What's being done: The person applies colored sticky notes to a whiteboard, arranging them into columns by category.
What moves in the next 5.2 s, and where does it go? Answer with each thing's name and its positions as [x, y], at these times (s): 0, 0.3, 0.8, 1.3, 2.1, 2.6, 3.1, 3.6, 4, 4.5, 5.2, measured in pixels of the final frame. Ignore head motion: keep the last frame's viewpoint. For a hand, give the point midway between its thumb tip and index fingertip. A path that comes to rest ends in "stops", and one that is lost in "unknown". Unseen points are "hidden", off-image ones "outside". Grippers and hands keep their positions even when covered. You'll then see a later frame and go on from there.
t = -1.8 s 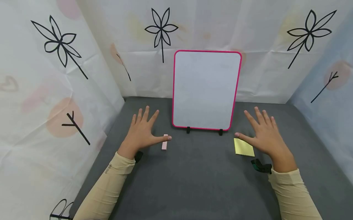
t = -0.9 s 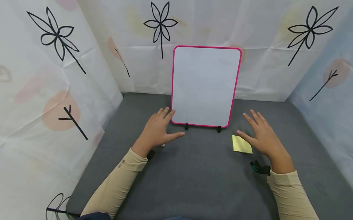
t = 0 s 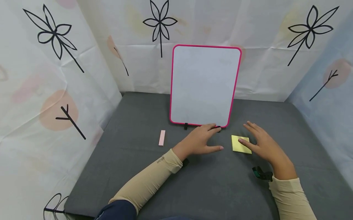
left hand: [221, 140] [230, 142] [241, 142] [242, 144] [237, 150] [236, 149] [237, 150] [238, 151] [239, 150] stops
right hand: [242, 134] [241, 137] [243, 142] [245, 145] [244, 147] stops

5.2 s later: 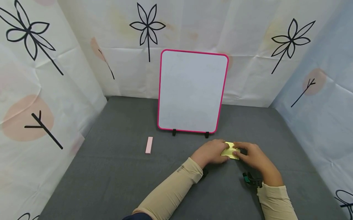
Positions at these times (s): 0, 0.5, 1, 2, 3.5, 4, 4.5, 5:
left hand: [229, 155] [226, 156] [228, 151] [233, 148] [224, 159] stops

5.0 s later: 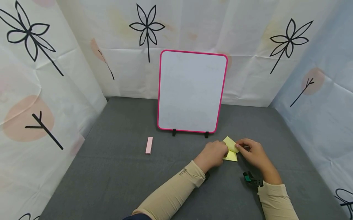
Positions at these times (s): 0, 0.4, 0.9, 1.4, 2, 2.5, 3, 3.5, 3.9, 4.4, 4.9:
yellow square sticky note: [231, 144] [230, 144] [231, 143] [231, 143] [231, 142] [231, 142] [232, 141] [234, 139] [236, 137] [240, 134] [235, 130]
left hand: [223, 158] [223, 159] [223, 158] [223, 158] [224, 158] [223, 158] [224, 158] [224, 158] [224, 158] [224, 158] [225, 152]
right hand: [235, 146] [236, 146] [236, 145] [237, 145] [238, 144] [239, 143] [240, 142] [243, 141] [246, 139] [249, 137] [242, 134]

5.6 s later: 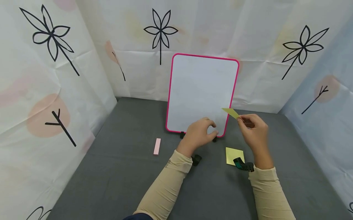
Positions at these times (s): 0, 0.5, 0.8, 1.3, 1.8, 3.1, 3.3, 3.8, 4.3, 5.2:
yellow square sticky note: [231, 113] [220, 97] [218, 97] [221, 97] [220, 98] [218, 101] [218, 101] [218, 102] [218, 103] [218, 105]
left hand: [216, 131] [205, 118] [204, 116] [205, 117] [206, 118] stops
right hand: [239, 118] [228, 103] [226, 102] [227, 102] [227, 102] [225, 106] [226, 106] [225, 107] [223, 110] [221, 111]

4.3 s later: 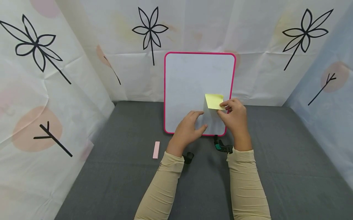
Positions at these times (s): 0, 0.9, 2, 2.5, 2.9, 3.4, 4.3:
right hand: [221, 108] [219, 110] [218, 110] [215, 110] [216, 109] [215, 107] [213, 106]

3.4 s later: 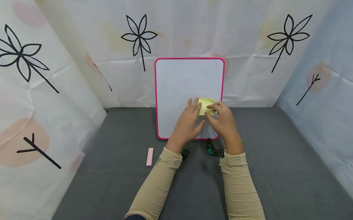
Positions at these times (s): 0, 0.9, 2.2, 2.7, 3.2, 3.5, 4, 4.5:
right hand: [206, 111] [204, 109] [200, 106] [201, 106] [207, 105] [210, 105] [213, 105] unknown

